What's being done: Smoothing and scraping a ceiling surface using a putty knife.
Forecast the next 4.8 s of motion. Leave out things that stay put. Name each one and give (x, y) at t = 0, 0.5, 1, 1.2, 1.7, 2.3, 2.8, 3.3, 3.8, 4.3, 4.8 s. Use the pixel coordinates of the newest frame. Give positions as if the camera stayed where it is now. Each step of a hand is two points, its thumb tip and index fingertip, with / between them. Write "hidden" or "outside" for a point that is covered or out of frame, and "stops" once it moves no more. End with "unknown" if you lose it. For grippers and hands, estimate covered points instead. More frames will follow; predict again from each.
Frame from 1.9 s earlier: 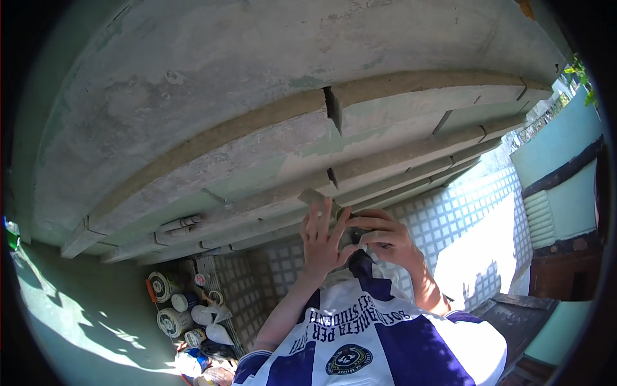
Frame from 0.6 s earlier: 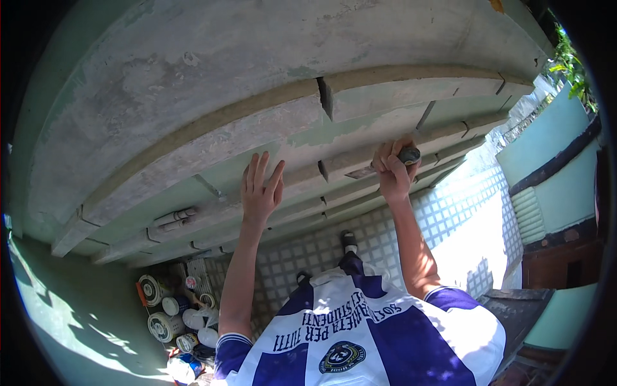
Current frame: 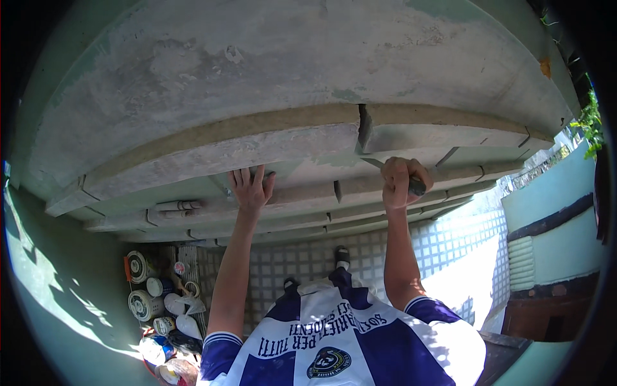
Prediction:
putty knife with dark handle: (393, 174) (385, 173) (378, 175) (381, 178) (380, 175) (382, 180) (383, 181) (379, 180) (378, 175) (371, 172) (366, 175)
left hand: (273, 179)/(260, 162) (265, 176)/(235, 163) stops
right hand: (398, 162)/(401, 179) (390, 169)/(393, 182) (377, 166)/(384, 177) (387, 175)/(392, 190) (386, 173)/(390, 186) (387, 178)/(393, 193) (383, 175)/(385, 184) (384, 175)/(389, 185) (388, 179)/(394, 183) (381, 167)/(384, 176) (380, 168)/(382, 182)

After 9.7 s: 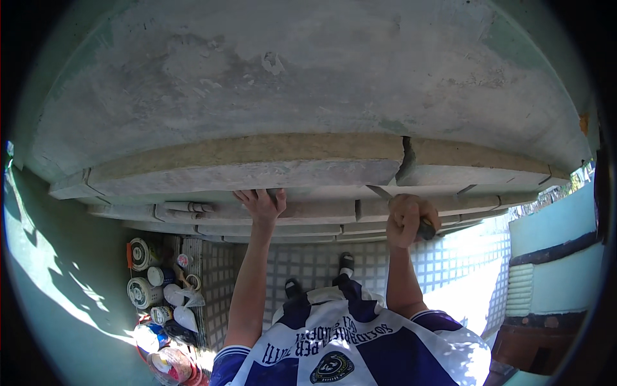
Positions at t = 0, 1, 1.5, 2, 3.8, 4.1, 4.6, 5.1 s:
putty knife with dark handle: (398, 205) (398, 209) (391, 212) (391, 209) (389, 217) (382, 204) (380, 205) (386, 206)
right hand: (410, 202)/(409, 219) (409, 204)/(408, 220) (396, 209)/(395, 221) (402, 209)/(401, 225) (391, 219)/(392, 227) (397, 204)/(395, 215) (390, 201)/(390, 217) (403, 202)/(401, 218)

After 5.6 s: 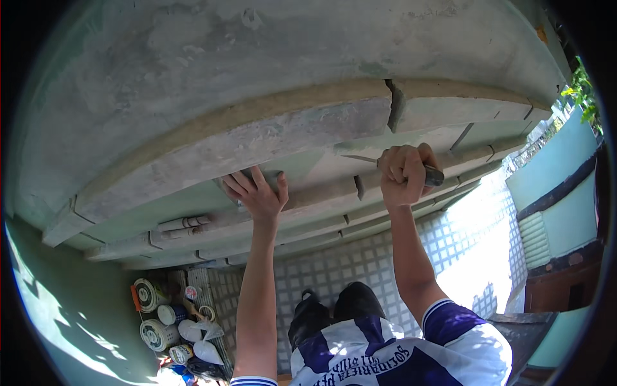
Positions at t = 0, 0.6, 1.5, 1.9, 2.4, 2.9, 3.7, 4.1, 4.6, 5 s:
putty knife with dark handle: (390, 165) (376, 154) (396, 164) (422, 172) (407, 164) (416, 158) (413, 153) (434, 157) (424, 157) (419, 149)
left hand: (281, 173)/(247, 158) (276, 178)/(238, 166) (258, 209)/(258, 197) (259, 210)/(259, 200) stops
right hand: (409, 151)/(414, 173) (393, 130)/(396, 152) (429, 163)/(425, 175) (456, 182)/(449, 196) (432, 155)/(431, 173) (445, 145)/(443, 164) (441, 144)/(439, 159) (440, 165)/(430, 161) (450, 152)/(452, 152) (454, 134)/(448, 146)

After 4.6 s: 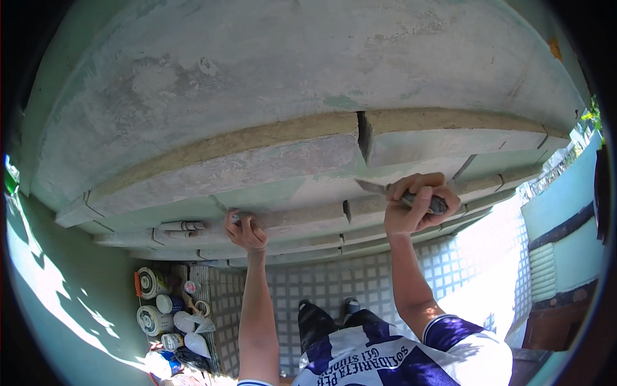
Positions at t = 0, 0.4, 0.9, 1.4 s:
putty knife with dark handle: (398, 194) (400, 183) (388, 186) (398, 189)
right hand: (427, 191)/(433, 190) (440, 169)/(433, 182) (420, 172)/(415, 186) (444, 192)/(429, 202)

